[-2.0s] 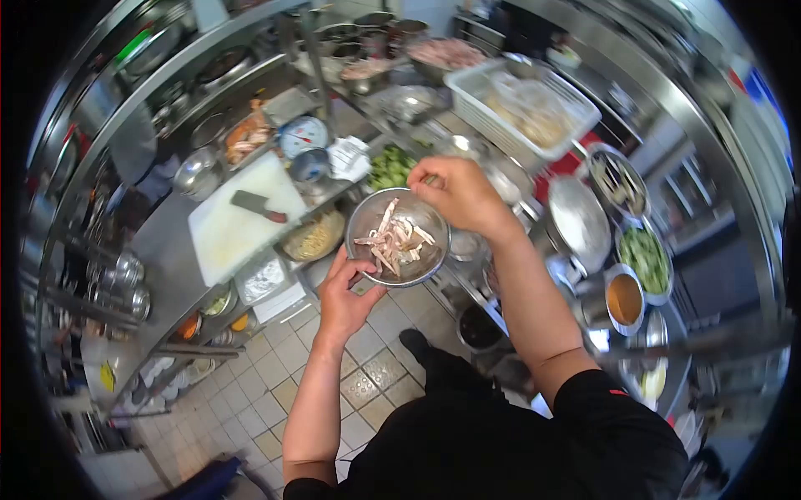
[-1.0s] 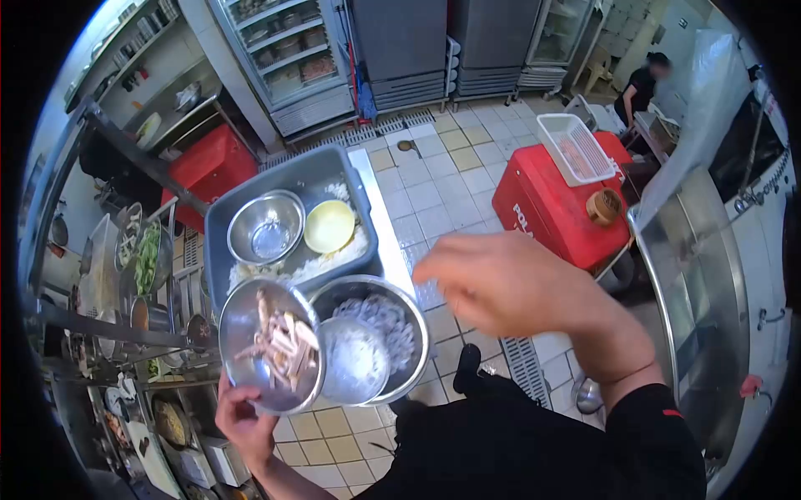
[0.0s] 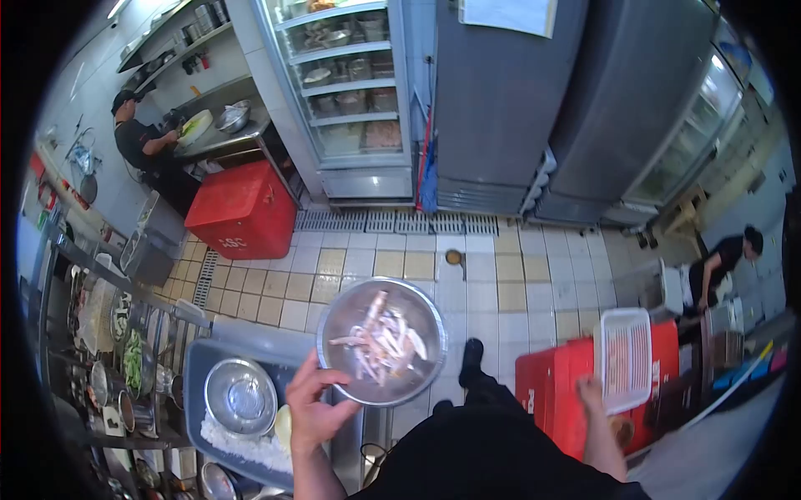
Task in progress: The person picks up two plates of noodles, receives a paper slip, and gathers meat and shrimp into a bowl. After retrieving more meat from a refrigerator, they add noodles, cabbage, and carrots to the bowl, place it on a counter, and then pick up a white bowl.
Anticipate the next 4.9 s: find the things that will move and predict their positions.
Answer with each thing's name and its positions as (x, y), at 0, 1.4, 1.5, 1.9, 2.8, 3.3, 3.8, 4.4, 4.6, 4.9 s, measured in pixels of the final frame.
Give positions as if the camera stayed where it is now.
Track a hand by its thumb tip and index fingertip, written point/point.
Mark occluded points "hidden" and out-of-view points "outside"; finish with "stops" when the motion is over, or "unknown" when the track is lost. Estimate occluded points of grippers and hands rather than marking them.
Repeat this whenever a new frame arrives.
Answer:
steel bowl with meat strips: (382, 341) (397, 144) (387, 146) (337, 236) (318, 217) (321, 214) (319, 205) (312, 207) (313, 206) (329, 205)
glass refrigerator door: (344, 75) (334, 43) (328, 43) (325, 55) (362, 69) (361, 66) (356, 64) stops
green vegetable chunks: hidden (359, 70) (359, 70) (359, 70) hidden hidden hidden hidden (361, 71) (332, 86)
left hand: (360, 395)/(344, 377) (254, 44)/(260, 44) (250, 46)/(258, 46) (306, 72)/(313, 70) (367, 86)/(375, 82) (367, 85)/(369, 84) (376, 72)/(378, 69) (378, 74)/(378, 74) (367, 69)/(367, 71) (334, 85)/(334, 89)
right hand: (578, 376)/(578, 379) (403, 154)/(402, 153) (390, 158)/(390, 157) (322, 254)/(324, 250) (297, 236)/(298, 235) (301, 234)/(300, 232) (299, 224)/(300, 222) (292, 225)/(290, 225) (293, 224)/(292, 223) (308, 223)/(308, 222)

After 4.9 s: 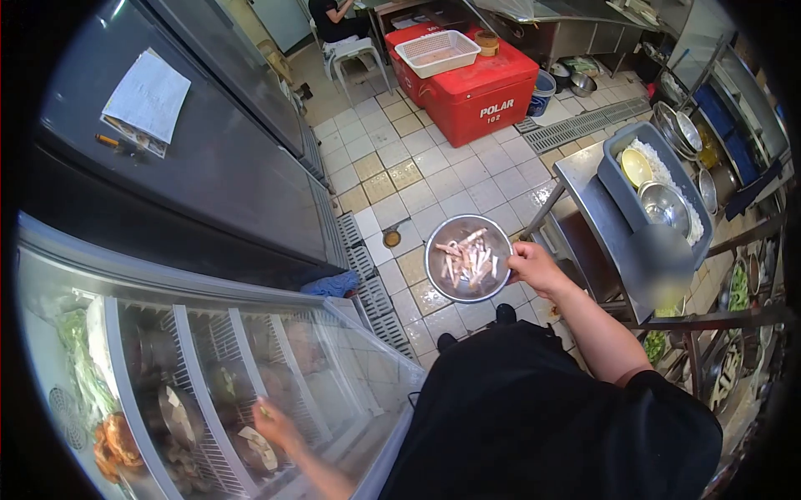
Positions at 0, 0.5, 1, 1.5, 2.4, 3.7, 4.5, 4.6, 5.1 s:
steel bowl with meat strips: (469, 259) (450, 196) (475, 90) (527, 68) (655, 66) (751, 207) hidden hidden hidden
glass refrigerator door: (213, 387) (199, 368) (199, 368) hidden hidden hidden hidden hidden hidden
green vegetable chunks: (262, 407) (313, 252) (383, 115) (428, 47) (653, 63) (751, 205) hidden hidden hidden
left hand: (260, 399)/(264, 403) (360, 409)/(366, 415) (355, 260)/(363, 267) (437, 49)/(435, 52) (606, 32)/(606, 34) (749, 192)/(749, 190) unknown
right hand: (506, 261)/(505, 264) (482, 205)/(478, 205) (500, 97)/(498, 99) (544, 76)/(544, 78) (661, 76)/(661, 78) (760, 227)/(757, 230) unknown

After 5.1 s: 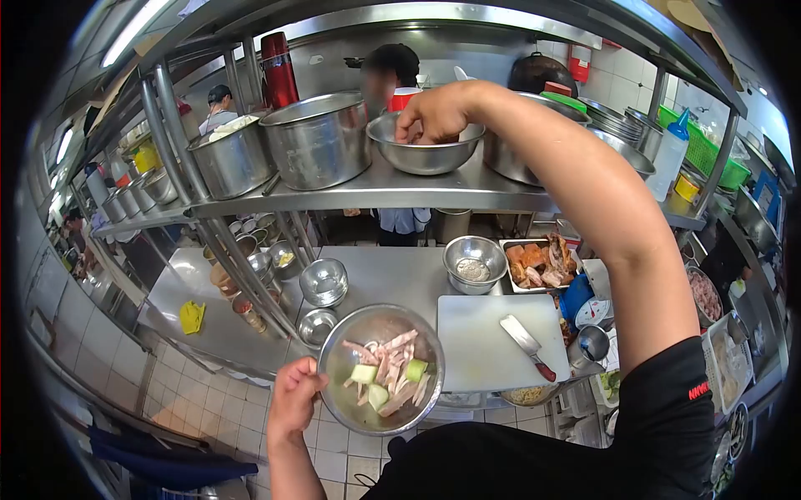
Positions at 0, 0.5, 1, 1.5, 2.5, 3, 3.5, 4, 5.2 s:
steel bowl with meat strips: (380, 369) (377, 285) (341, 276) (287, 290) (270, 244) (275, 272) (242, 292) (226, 312) (231, 305)
green vegetable chunks: (380, 382) (368, 301) (333, 293) (283, 304) (267, 263) (268, 292) (238, 310) (224, 328) (229, 325)
brown meatball pieces: hidden (439, 111) (308, 294) (264, 311) (247, 273) (251, 295) (224, 316) (212, 335) (217, 331)
round white slices: hidden hidden hidden hidden (291, 78) (269, 261) (246, 289) (228, 308) (236, 286)
long white food strips: hidden hidden hidden hidden hidden hidden (197, 145) (227, 131) (239, 305)
left hand: (322, 375)/(317, 384) (313, 274)/(305, 283) (280, 265)/(272, 273) (240, 289)/(231, 302) (221, 246)/(212, 257) (229, 266)/(214, 278) (201, 296)/(201, 307) (191, 320)/(188, 330) (193, 313)/(194, 322)
right hand: (418, 149)/(403, 145) (414, 104)/(412, 105) (304, 108)/(309, 100) (313, 135)/(305, 133) (273, 79)/(285, 87) (254, 229)/(268, 222) (179, 136)/(193, 128) (213, 141)/(225, 136) (218, 136)/(222, 134)

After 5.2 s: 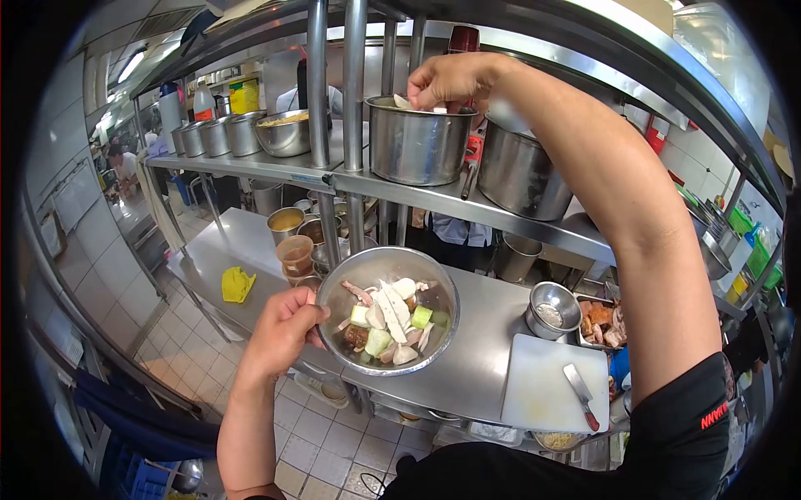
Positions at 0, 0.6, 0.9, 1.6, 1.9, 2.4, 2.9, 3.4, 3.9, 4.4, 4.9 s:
steel bowl with meat strips: (388, 311) (389, 319) (381, 314) (429, 354) (484, 430) (490, 499) (526, 484) (530, 479) (538, 473) (547, 471) (547, 471)
green vegetable chunks: (379, 334) (382, 341) (377, 337) (426, 374) (477, 437) (497, 492) (532, 480) (536, 474) (544, 469) (552, 466) (553, 466)
brown meatball pieces: (357, 337) (359, 345) (357, 342) (406, 381) (474, 448) hidden hidden hidden hidden hidden hidden
round white slices: (402, 290) (405, 297) (396, 293) (438, 333) hidden hidden hidden hidden hidden hidden hidden
long white food strips: (392, 311) (393, 319) (386, 315) (432, 352) (491, 428) hidden hidden hidden hidden hidden hidden
handful of white food slices: (408, 104) (429, 105) (435, 103) (455, 252) (481, 429) outside (524, 486) (528, 481) (536, 475) (544, 473) (545, 473)
left hand: (323, 308)/(322, 319) (326, 317)/(323, 327) (323, 321)/(324, 327) (376, 366)/(376, 375) (452, 449)/(453, 456) outside (513, 498)/(512, 498) (520, 491)/(519, 492) (528, 485)/(528, 484) (537, 483)/(537, 481) (537, 483)/(537, 484)
right hand: (416, 108)/(418, 108) (412, 111)/(413, 104) (422, 103)/(422, 101) (439, 246)/(426, 231) (504, 413)/(493, 402) (572, 457)/(573, 451) (558, 433)/(564, 424) (563, 438)/(571, 426) (562, 433)/(564, 434) (585, 447)/(588, 443) (574, 431)/(576, 426)

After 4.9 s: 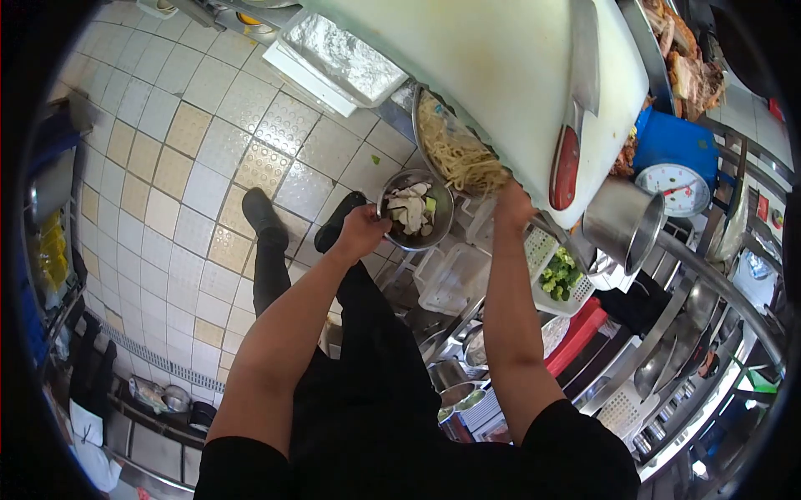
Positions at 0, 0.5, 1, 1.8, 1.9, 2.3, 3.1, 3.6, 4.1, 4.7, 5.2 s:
steel bowl with meat strips: (416, 210) (412, 204) (412, 205) (415, 206) (415, 207) (425, 222) (471, 197) (449, 201) (439, 181) (379, 197) (197, 120)
handful of white food slices: (409, 210) (405, 206) (406, 206) (409, 208) (409, 209) (417, 223) (464, 197) hidden hidden hidden hidden
handful of yellow noodles: (476, 170) (469, 161) (464, 162) (462, 151) (463, 155) (494, 189) (682, 336) (456, 198) (445, 180) (353, 208) (110, 132)
left hand: (387, 222)/(387, 222) (386, 219)/(388, 216) (388, 220)/(390, 219) (388, 221)/(390, 219) (388, 222)/(389, 221) (397, 238)/(394, 239) (447, 211)/(445, 210) (416, 215)/(421, 209) (404, 194)/(410, 188) (333, 213)/(341, 210) (172, 161)/(180, 149)
right hand: (501, 172)/(510, 165) (489, 170)/(494, 173) (488, 149)/(498, 148) (471, 162)/(482, 164) (479, 160)/(488, 166) (511, 203)/(524, 196) (672, 349)/(686, 335) (454, 220)/(476, 188) (487, 200)/(502, 182) (366, 209)/(352, 186) (159, 126)/(172, 78)

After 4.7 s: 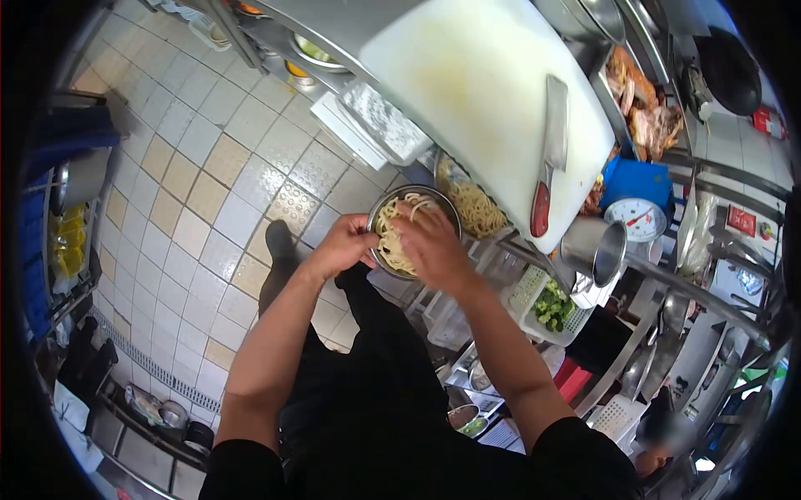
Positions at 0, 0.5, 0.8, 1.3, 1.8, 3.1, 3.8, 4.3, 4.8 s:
steel bowl with meat strips: (414, 231) (284, 156) (230, 118) (217, 91) (226, 55) (293, 13) (277, 13) (268, 20) (240, 41)
handful of yellow noodles: (405, 232) (266, 154) (229, 119) (218, 91) (227, 55) hidden hidden hidden hidden
handful of chopped cabbage: (315, 49) (315, 49) (315, 49) (315, 49) (355, 21) (341, 21) (268, 15) (256, 23) (222, 36)
left hand: (381, 241)/(386, 239) (255, 182)/(262, 175) (209, 146)/(213, 142) (198, 120)/(201, 116) (205, 80)/(214, 76) (283, 24)/(287, 30) (264, 34)/(264, 39) (250, 41)/(257, 44) (223, 64)/(232, 61)
right hand: (408, 237)/(399, 221) (267, 153)/(281, 120) (206, 106)/(219, 78) (316, 30)/(352, 15) (380, 25)/(399, 17) (376, 0)/outside outside (333, 0)/outside (232, 13)/(242, 10)

